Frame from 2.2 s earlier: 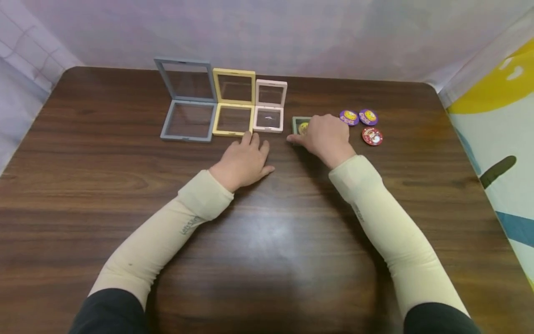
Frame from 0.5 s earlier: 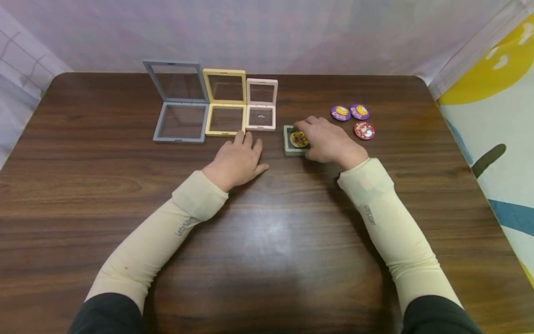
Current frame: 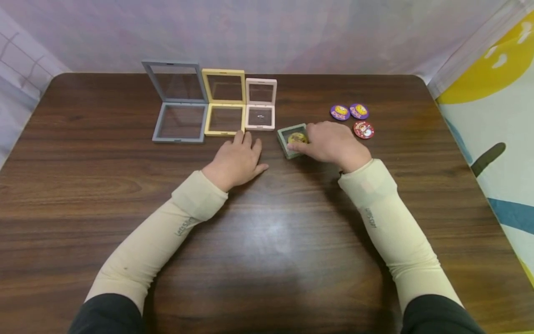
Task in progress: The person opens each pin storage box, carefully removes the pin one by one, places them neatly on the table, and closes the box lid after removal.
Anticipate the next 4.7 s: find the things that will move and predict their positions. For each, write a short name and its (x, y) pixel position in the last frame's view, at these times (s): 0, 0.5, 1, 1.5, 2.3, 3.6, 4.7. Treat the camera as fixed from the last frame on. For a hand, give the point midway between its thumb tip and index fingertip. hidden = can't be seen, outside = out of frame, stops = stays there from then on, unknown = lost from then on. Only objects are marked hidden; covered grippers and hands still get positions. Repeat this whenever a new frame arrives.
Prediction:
green pin storage box: (295, 140) (300, 145) (297, 143) (295, 144) (293, 146) (281, 153) (277, 155)
round yellow pin: (298, 141) (301, 145) (298, 144) (296, 144) (296, 147) (283, 155) hidden
right hand: (299, 142) (306, 136) (291, 146) (290, 144) (289, 146) (274, 153) (271, 156)

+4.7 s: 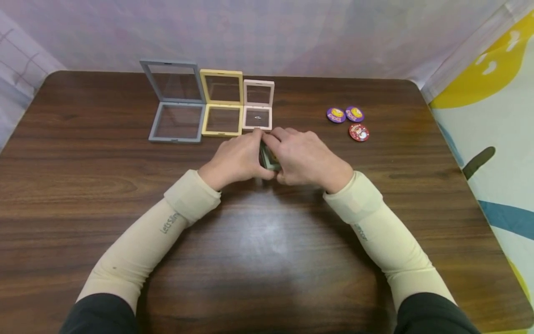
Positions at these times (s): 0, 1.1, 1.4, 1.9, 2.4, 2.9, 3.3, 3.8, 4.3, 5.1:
green pin storage box: (274, 156) (276, 152) (280, 150) (283, 148) (283, 140) (285, 138) (290, 138) (289, 137) (283, 123) (284, 124)
round yellow pin: hidden (279, 153) (281, 147) (283, 149) (285, 141) (287, 142) (290, 148) (290, 148) (282, 136) (282, 138)
left hand: (269, 158) (271, 152) (268, 139) (270, 139) (278, 145) (284, 150) (287, 159) (285, 158) (282, 145) (283, 149)
right hand: (268, 156) (271, 155) (274, 148) (274, 134) (280, 126) (282, 119) (288, 111) (293, 107) (283, 125) (279, 139)

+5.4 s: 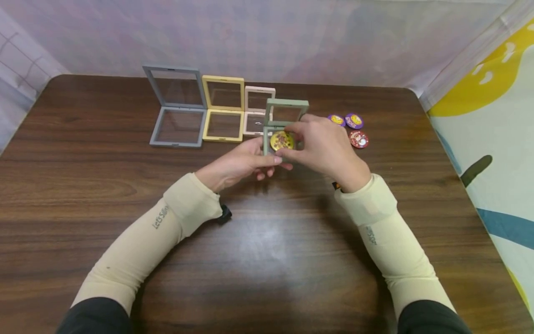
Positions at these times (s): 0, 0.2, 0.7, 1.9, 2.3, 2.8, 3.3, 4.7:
round yellow pin: (282, 142) (283, 143) (284, 143) (353, 109) (357, 108) (347, 116) (339, 123) (338, 138)
right hand: (279, 145) (281, 150) (282, 147) (347, 113) (353, 112) (344, 117) (337, 128) (337, 145)

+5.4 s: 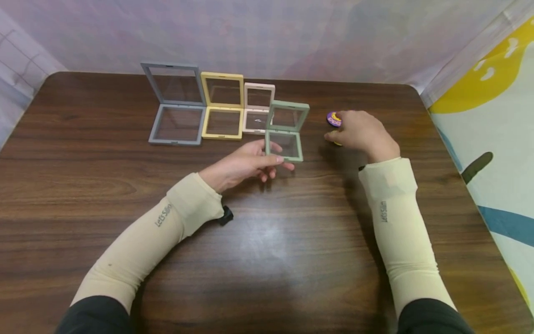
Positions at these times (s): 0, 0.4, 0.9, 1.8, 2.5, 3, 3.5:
green pin storage box: (285, 131) (282, 126) (282, 127) (295, 120) (289, 110) (288, 110) hidden
left hand: (280, 156) (280, 153) (279, 151) (273, 148) (275, 147) (277, 150) unknown
right hand: (326, 131) (291, 139) (290, 128) (302, 119) (295, 112) (296, 117) unknown

